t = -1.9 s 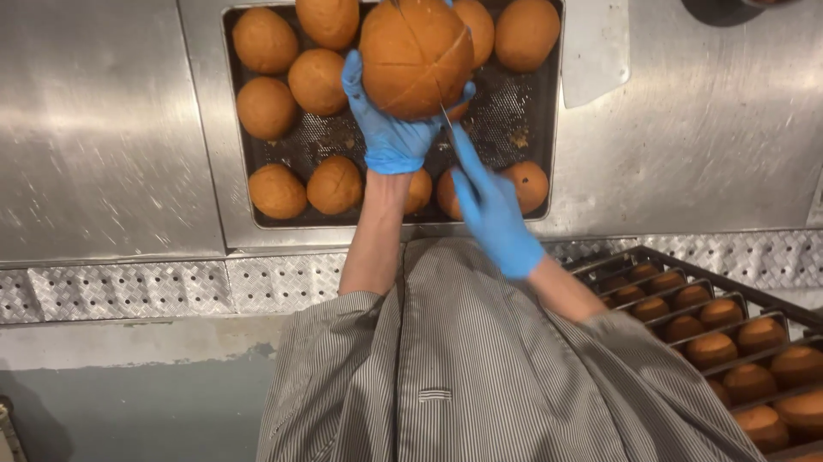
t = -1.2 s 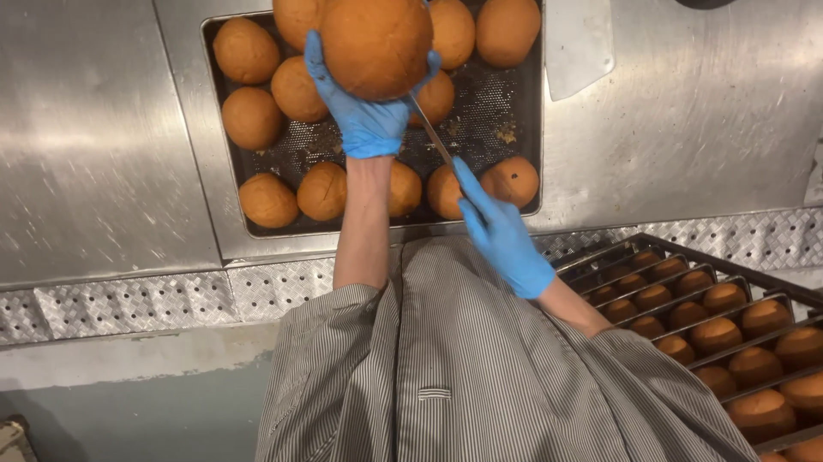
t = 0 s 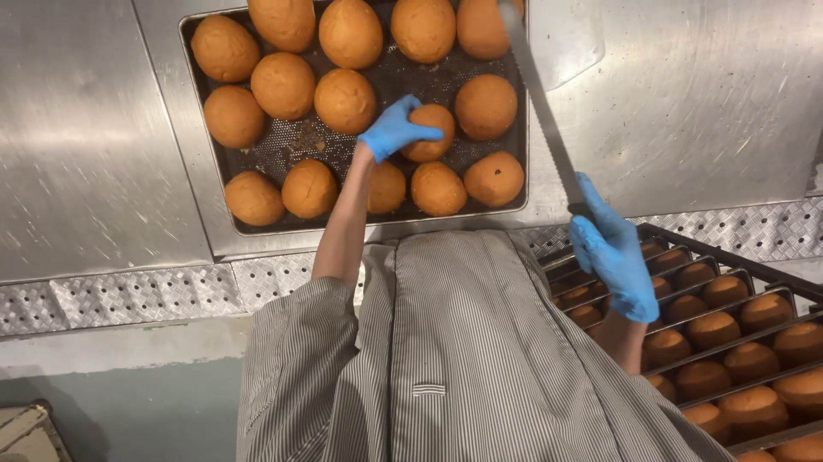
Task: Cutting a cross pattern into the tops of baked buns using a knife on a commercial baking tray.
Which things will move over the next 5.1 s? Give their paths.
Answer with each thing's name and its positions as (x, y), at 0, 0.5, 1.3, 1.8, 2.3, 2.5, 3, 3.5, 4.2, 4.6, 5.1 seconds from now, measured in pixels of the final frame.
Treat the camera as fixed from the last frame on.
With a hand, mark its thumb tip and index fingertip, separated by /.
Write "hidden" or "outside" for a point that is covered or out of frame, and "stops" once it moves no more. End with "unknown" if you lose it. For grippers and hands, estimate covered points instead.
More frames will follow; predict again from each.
long serrated knife: (545, 118) (454, 93) (431, 109) (421, 132) (509, 95) (429, 93) (410, 93) (410, 109) (448, 91) (407, 103) (405, 114)
round baked bun: (428, 132) (397, 86) (367, 81) (325, 80) (322, 75) (333, 85) (335, 99) (311, 91) (320, 92) (304, 97) (289, 86)
left hand: (443, 132)/(420, 112) (371, 70)/(413, 39) (360, 51)/(408, 18) (319, 49)/(380, 5) (305, 53)/(335, 14) (330, 58)/(349, 22) (351, 69)/(384, 38) (326, 60)/(365, 22) (320, 64)/(333, 31) (314, 65)/(335, 19) (316, 57)/(342, 10)
right hand: (578, 220)/(581, 176) (473, 196)/(479, 149) (452, 191)/(450, 146) (459, 221)/(454, 175) (518, 211)/(525, 162) (454, 188)/(456, 138) (440, 186)/(434, 138) (434, 183)/(426, 133) (466, 190)/(472, 139) (440, 202)/(438, 157) (441, 208)/(437, 163)

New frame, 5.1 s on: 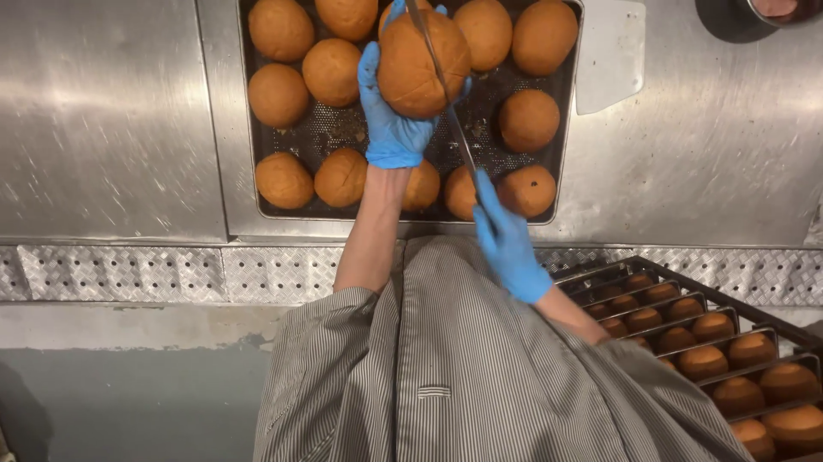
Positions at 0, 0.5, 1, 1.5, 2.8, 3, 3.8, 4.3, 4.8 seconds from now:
long serrated knife: (454, 118) (452, 129) (576, 193) (589, 130) (478, 117) (474, 110) (470, 96) (516, 178) (466, 98)
round baked bun: (423, 64) (433, 57) (465, 91) (494, 123) stops
round baked bun: (378, 97) (378, 97) (378, 97) (415, 103) (487, 108) (486, 103) (489, 77) (387, 51) (468, 81)
left hand: (378, 52)/(409, 11) (371, 51)/(403, 13) (423, 75)/(432, 65) (420, 103)/(384, 71) (419, 92)/(457, 60) (425, 89)/(460, 50) (427, 79)/(459, 49) (333, 53)/(366, 14) (392, 72)/(417, 38)
right hand: (476, 213)/(480, 169) (473, 208)/(476, 166) (579, 255)/(589, 220) (575, 227)/(598, 192) (493, 207)/(502, 165) (487, 199)/(493, 155) (482, 189)/(486, 142) (548, 251)/(548, 217) (478, 188)/(485, 138)

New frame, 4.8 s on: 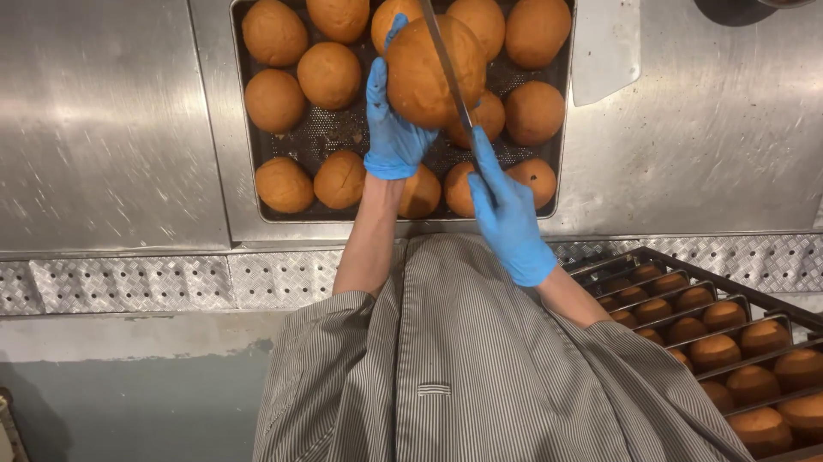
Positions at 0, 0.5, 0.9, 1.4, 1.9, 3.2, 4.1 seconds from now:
long serrated knife: (457, 92) (452, 87) (447, 98) (511, 177) (458, 99) (452, 108) (523, 142)
round baked bun: (436, 71) (444, 75) (433, 71) (364, 45) (424, 65) (435, 71) (426, 125)
left hand: (382, 67)/(407, 32) (389, 65)/(427, 40) (380, 65)/(421, 38) (316, 54)/(346, 22) (375, 67)/(396, 19) (380, 65)/(415, 38) (367, 81)/(348, 54)
right hand: (471, 182)/(476, 132) (467, 173)/(468, 123) (465, 180)/(464, 132) (545, 244)/(544, 211) (474, 191)/(483, 140) (460, 180)/(462, 130) (574, 244)/(568, 192)

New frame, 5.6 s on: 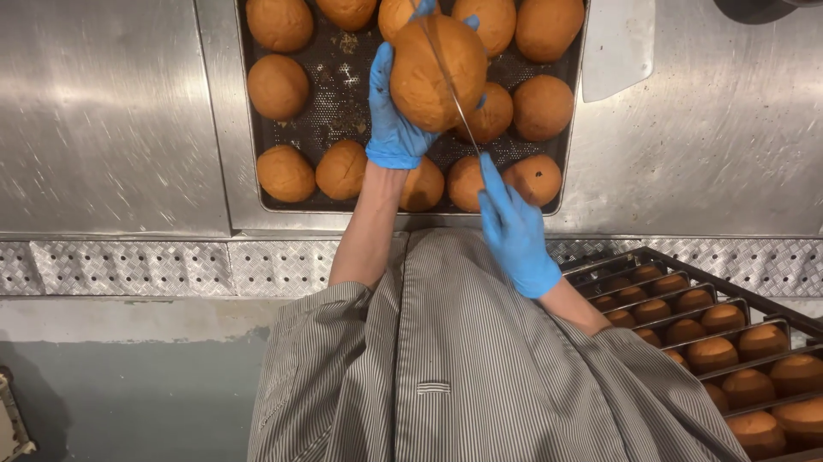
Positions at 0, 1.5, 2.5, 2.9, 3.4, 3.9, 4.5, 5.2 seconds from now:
long serrated knife: (463, 118) (468, 88) (448, 84) (472, 152) (485, 90) (452, 108) (422, 94) (515, 175)
round baked bun: (437, 73) (433, 62) (433, 63) (381, 38) (428, 54) (409, 54) (388, 67) (359, 63)
left hand: (392, 53)/(429, 14) (374, 53)/(400, 13) (378, 62)/(417, 32) (329, 35)/(366, 0) (372, 53)/(385, 9) (363, 54)/(388, 9) (343, 70)/(374, 38) (332, 57)/(353, 44)
right hand: (481, 195)/(485, 158) (486, 188)/(494, 142) (463, 172)/(463, 125) (518, 237)/(515, 199) (489, 191)/(506, 143) (470, 209)/(476, 163) (433, 168)/(431, 120) (549, 252)/(543, 210)

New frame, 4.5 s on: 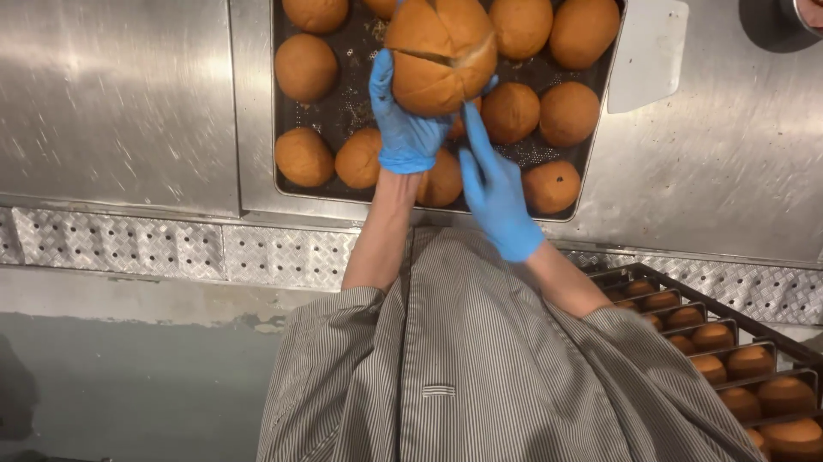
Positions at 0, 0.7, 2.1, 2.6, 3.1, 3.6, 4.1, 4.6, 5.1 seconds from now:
long serrated knife: (460, 87) (536, 178) (457, 96) (441, 107) (436, 90) (438, 132) (483, 110) (414, 102) (423, 110)
round baked bun: (441, 54) (392, 50) (403, 106) stops
round baked bun: (306, 68) (306, 68) (362, 104) (426, 95) (426, 83) (405, 78) (365, 79) (391, 81) (403, 79)
left hand: (381, 55)/(414, 27) (362, 44)/(381, 33) (309, 91)/(349, 46) (376, 76)/(421, 22) (379, 68)/(417, 25) (355, 60)/(397, 8) (306, 70)/(342, 29) (332, 72)/(361, 28) (350, 70)/(378, 26)
right hand: (462, 163)/(467, 114) (564, 257)/(561, 214) (483, 192)/(486, 145) (462, 195)/(464, 150) (457, 183)/(458, 135) (465, 207)/(462, 166) (502, 212)/(504, 170) (443, 191)/(443, 146) (447, 195)/(445, 152)

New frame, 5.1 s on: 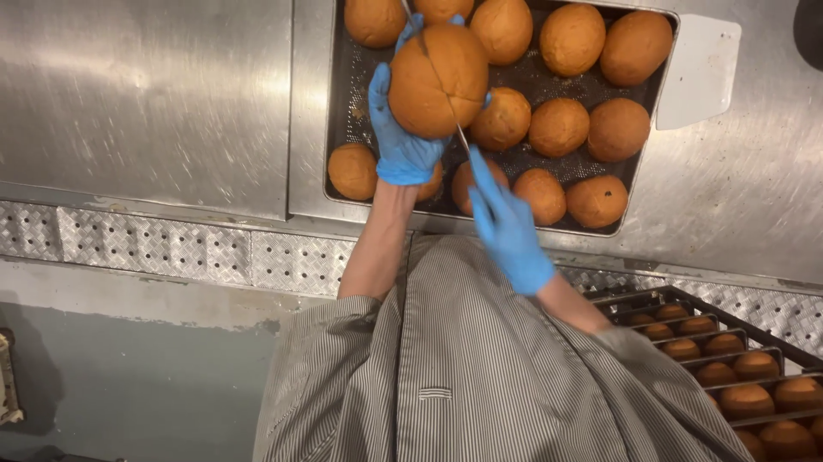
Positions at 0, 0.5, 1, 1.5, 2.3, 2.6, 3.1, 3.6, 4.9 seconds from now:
long serrated knife: (454, 113) (461, 162) (481, 113) (443, 112) (442, 143) (455, 161) (570, 137) (535, 111) (487, 78)
round baked bun: (438, 81) (382, 70) (412, 82) (407, 77) (382, 76) (362, 57) (398, 121) stops
round baked bun: (374, 19) (374, 19) (374, 19) (374, 19) (374, 19) (374, 19) (374, 19) (420, 49) (544, 49)
left hand: (387, 72)/(416, 31) (343, 66)/(377, 32) (375, 77)/(383, 42) (371, 76)/(402, 48) (360, 82)/(385, 49) (328, 59)/(356, 31) (395, 89)/(374, 64) (412, 68)/(392, 49) (447, 78)/(472, 37)
right hand: (472, 197)/(473, 155) (501, 234)/(495, 195) (494, 204)/(503, 159) (467, 204)/(469, 160) (473, 227)/(469, 186) (508, 248)/(499, 207) (593, 244)/(595, 200) (562, 220)/(565, 176) (492, 171)/(500, 123)

